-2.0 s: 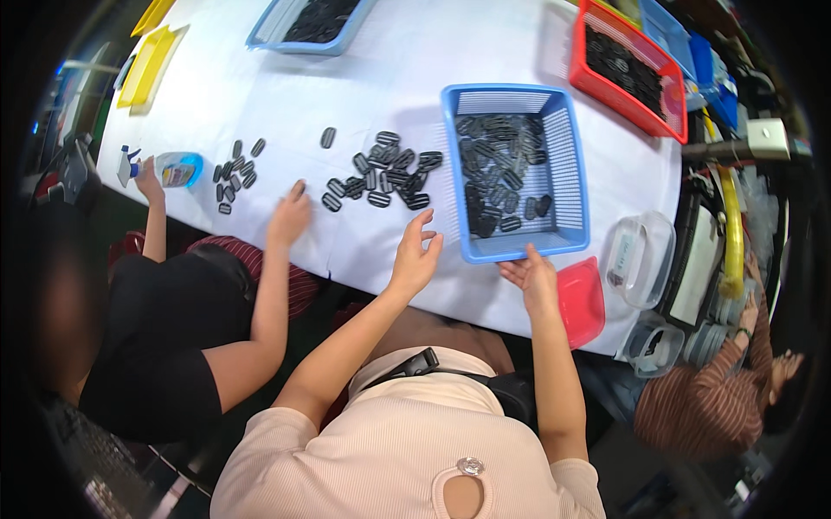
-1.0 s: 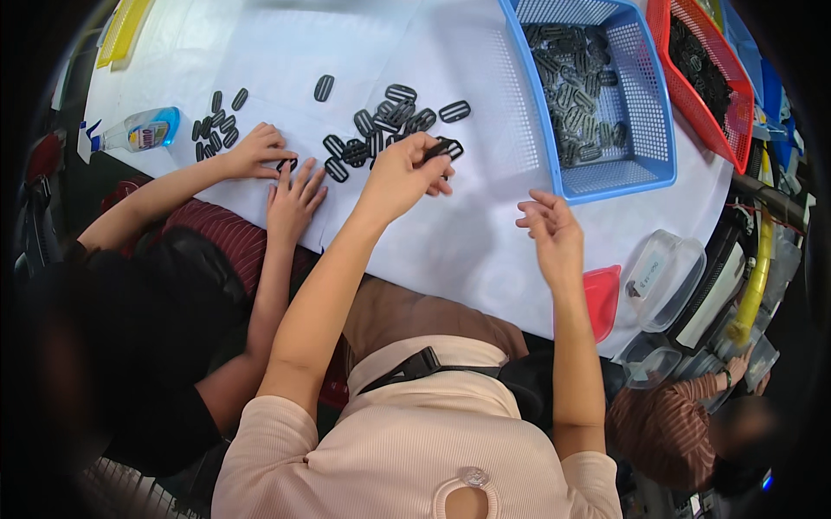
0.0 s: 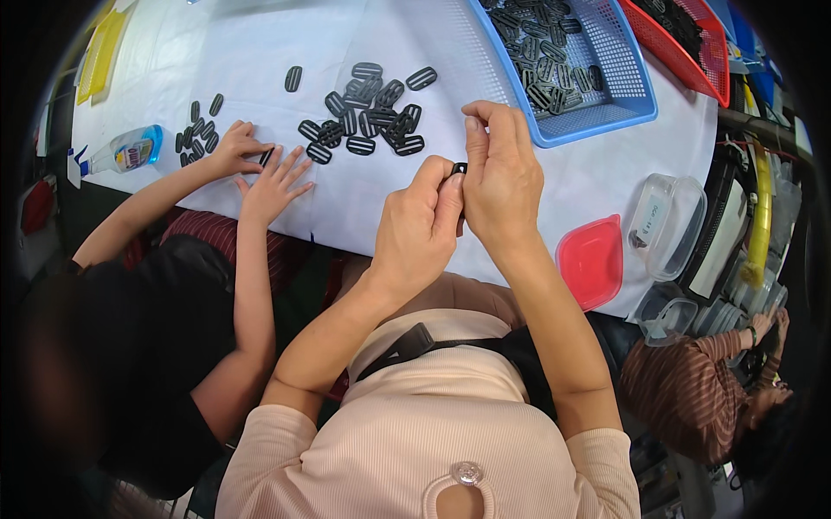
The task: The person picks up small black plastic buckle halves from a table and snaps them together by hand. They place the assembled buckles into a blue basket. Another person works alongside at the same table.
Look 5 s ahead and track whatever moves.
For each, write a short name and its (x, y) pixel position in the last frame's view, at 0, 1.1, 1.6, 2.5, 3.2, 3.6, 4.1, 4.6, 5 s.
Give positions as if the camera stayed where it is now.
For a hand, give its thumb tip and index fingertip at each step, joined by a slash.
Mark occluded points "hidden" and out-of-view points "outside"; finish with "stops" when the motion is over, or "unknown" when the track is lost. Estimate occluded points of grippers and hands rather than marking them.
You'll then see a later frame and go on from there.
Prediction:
black plastic buckle: (458, 170) (472, 232) (478, 223) (535, 261) (555, 305) (544, 321) (527, 297) (498, 249) (478, 215)
left hand: (459, 180)/(458, 190) (471, 223)/(470, 236) (471, 212)/(481, 232) (504, 225)/(512, 251) (551, 277)/(556, 272) (531, 284)/(536, 279) (520, 282)/(523, 242) (500, 242)/(513, 230) (470, 181)/(488, 200)
right hand: (474, 123)/(473, 114) (483, 212)/(469, 216) (481, 243)/(479, 204) (534, 270)/(536, 252) (544, 312)/(529, 293) (552, 316)/(514, 332) (537, 302)/(515, 300) (504, 272)/(484, 273) (477, 235)/(463, 243)

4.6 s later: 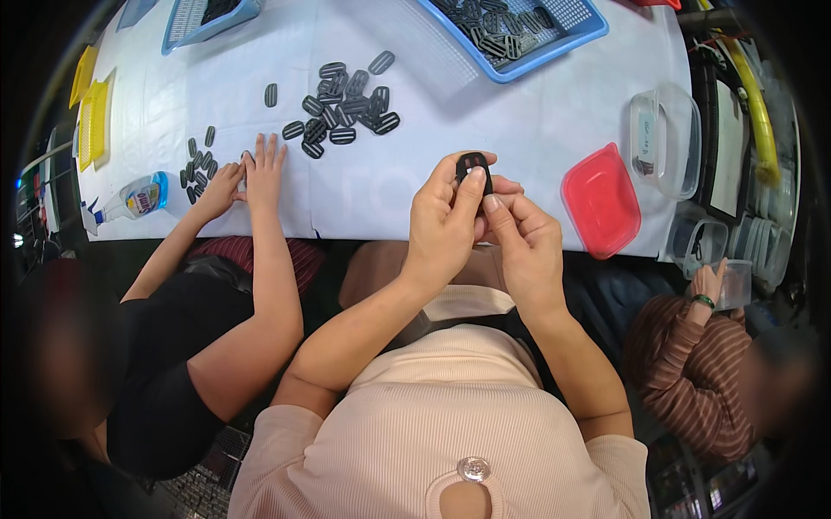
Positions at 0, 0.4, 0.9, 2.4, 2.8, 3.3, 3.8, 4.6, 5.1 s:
black plastic buckle: (473, 173) (454, 156) (500, 39) hidden hidden hidden hidden hidden hidden
black plastic buckle: hidden hidden hidden (476, 11) (476, 11) (476, 13) (472, 3) (401, 100) (425, 147)
left hand: (477, 169)/(490, 159) (438, 128)/(462, 143) (385, 74)/(371, 66) (371, 82)/(366, 70) (398, 85)/(395, 70) (410, 97)/(406, 81) (410, 76)/(406, 62) (402, 112)/(419, 121) (422, 144)/(434, 147)
right hand: (492, 202)/(473, 210) (456, 175)/(447, 189) (509, 51)/(496, 73) (485, 29)/(475, 10) (484, 29)/(484, 3) (483, 30)/(488, 8) (477, 12)/(484, 8) (404, 57)/(406, 54) (434, 35)/(435, 29)

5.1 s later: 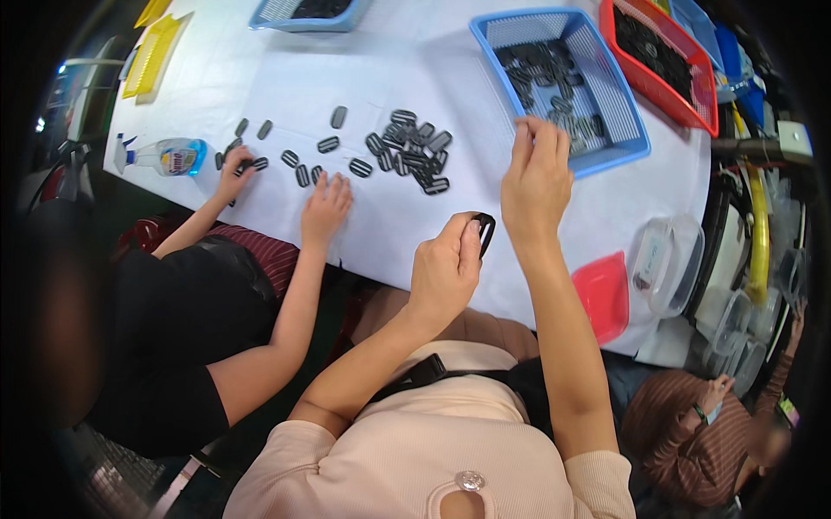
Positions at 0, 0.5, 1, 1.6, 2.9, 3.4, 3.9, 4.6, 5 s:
blue plastic basket: (561, 88) (561, 88) (561, 88) (561, 88) (507, 48) (508, 47) (556, 80) stops
black plastic buckle: (483, 234) (478, 225) (447, 212) (461, 189) hidden hidden hidden hidden hidden
black plastic buckle: hidden hidden hidden hidden hidden hidden (484, 194) (510, 252) (510, 263)
left hand: (478, 227)/(484, 230) (465, 217)/(481, 221) (431, 205)/(449, 225) (439, 185)/(459, 206) (447, 121)/(453, 125) (427, 151)/(425, 142) (482, 194)/(478, 189) (487, 250)/(488, 226) (496, 262)/(501, 254)
right hand: (515, 134)/(517, 127) (511, 136)/(512, 134) (449, 220)/(448, 209) (457, 207)/(458, 183) (565, 102)/(594, 87) (592, 90)/(611, 92) (510, 204)/(514, 188) (534, 235)/(517, 232) (531, 268)/(524, 250)

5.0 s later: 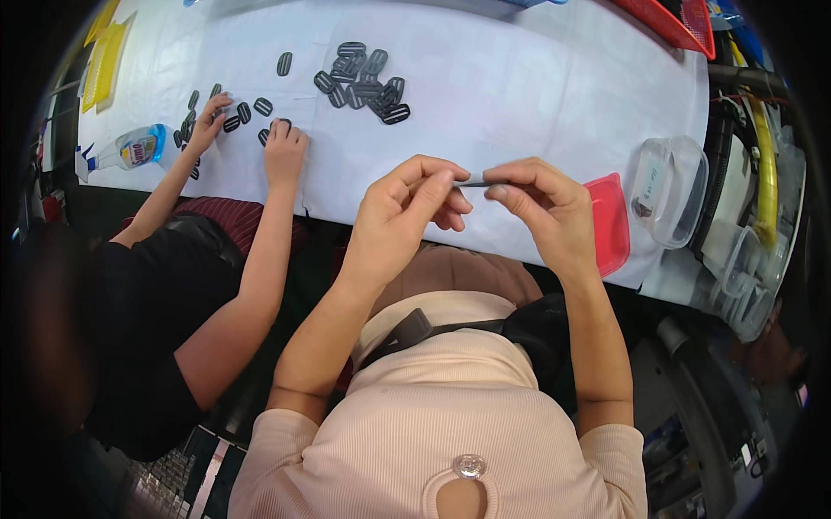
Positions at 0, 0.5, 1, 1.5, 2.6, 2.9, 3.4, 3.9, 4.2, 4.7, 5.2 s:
black plastic buckle: (475, 184) (492, 178) (483, 149) (459, 88) hidden hidden hidden hidden hidden hidden hidden
black plastic buckle: hidden hidden hidden hidden (457, 143) (467, 152) (493, 173) (490, 173) (474, 159) (485, 139) (480, 146)
left hand: (455, 183)/(463, 175) (463, 168)/(468, 186) (462, 134)/(463, 122) (425, 92)/(438, 100) (436, 107)/(452, 127) (448, 129)/(458, 139) (486, 166)/(482, 170) (479, 165)/(478, 173) (460, 145)/(465, 158) (461, 138)/(470, 146) (477, 148)/(476, 155)
right hand: (502, 189)/(493, 168) (528, 173)/(499, 182) (516, 149)/(490, 161) (483, 89)/(472, 105) (475, 152)/(468, 170) (486, 162)/(478, 177) (500, 141)/(484, 156) (502, 127)/(484, 152) (504, 158)/(496, 136) (516, 124)/(489, 141) (480, 111)/(475, 133)

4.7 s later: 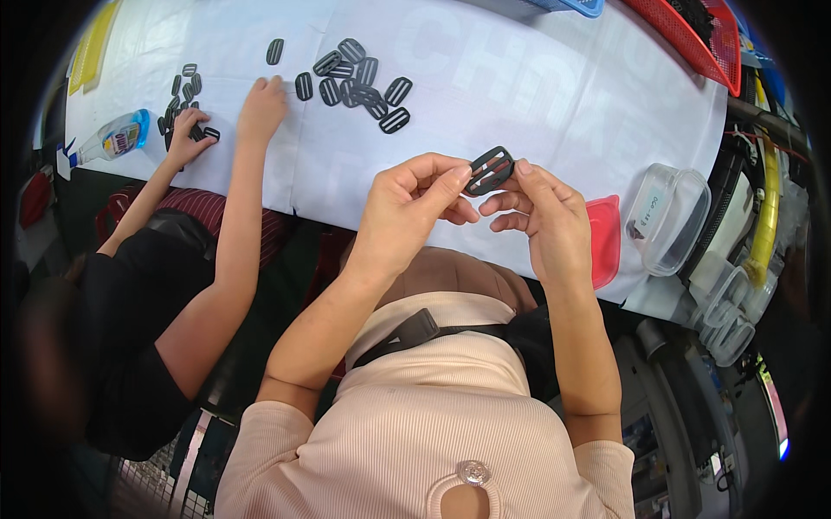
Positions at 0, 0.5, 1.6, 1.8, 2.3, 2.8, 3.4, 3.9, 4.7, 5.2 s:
black plastic buckle: (490, 171) (484, 177) (444, 145) (375, 146) (396, 158) (406, 160) (420, 151) (427, 144) hidden hidden
black plastic buckle: (397, 91) (397, 91) (397, 91) (397, 91) (397, 91) (397, 91) (397, 91) (397, 91) (403, 91) (447, 147)
left hand: (465, 170)/(473, 174) (480, 180)/(477, 185) (435, 150)/(448, 142) (391, 138)/(412, 121) (393, 159)/(412, 135) (408, 173)/(424, 187) (411, 164)/(426, 181) (407, 153)/(430, 172) (409, 105)/(398, 89) (443, 139)/(451, 145)
right hand: (526, 160)/(493, 171) (488, 138)/(479, 160) (451, 162)/(441, 190) (485, 208)/(474, 205) outside (456, 206)/(436, 143) (462, 206)/(434, 146) (431, 144)/(428, 139) (521, 11)/(518, 7) (480, 135)/(477, 119)

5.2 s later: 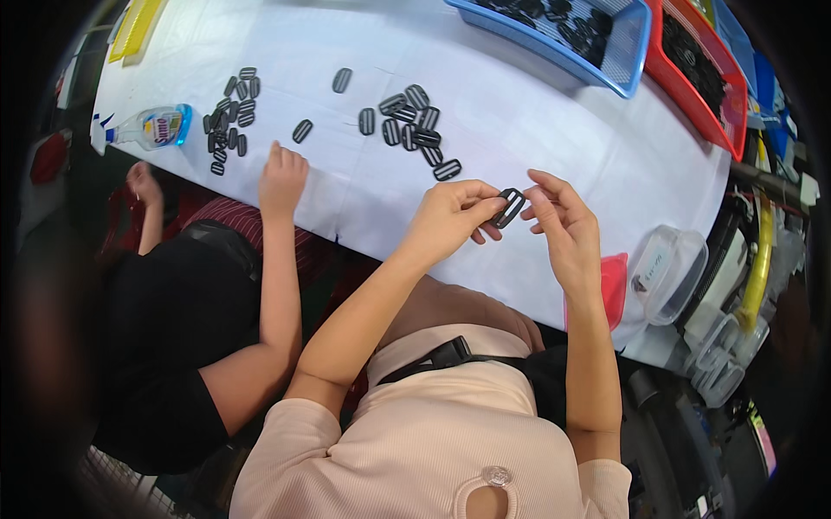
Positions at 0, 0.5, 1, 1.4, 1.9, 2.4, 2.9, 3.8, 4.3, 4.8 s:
black plastic buckle: (508, 208) (527, 258) (533, 258) (531, 253) (526, 251) (518, 213) hidden hidden hidden hidden
black plastic buckle: (417, 96) (417, 96) (417, 96) (417, 96) (417, 96) (417, 96) (416, 95) (533, 239) (557, 254) (558, 253)
left hand: (501, 198)/(504, 203) (519, 248)/(528, 246) (522, 253)/(530, 243) (513, 243)/(523, 239) (516, 247)/(521, 238) (486, 202)/(483, 203) (421, 106)/(407, 91) (514, 211)/(513, 211) (526, 233)/(527, 236) (520, 238)/(521, 247)
right hand: (534, 201)/(531, 185) (556, 248)/(544, 238) (557, 268)/(545, 257) (572, 259)/(542, 250) (544, 258)/(533, 253) (537, 210)/(529, 201) (563, 149)/(555, 135) (550, 238)/(531, 248) (554, 263)/(555, 251) (574, 252)/(547, 258)

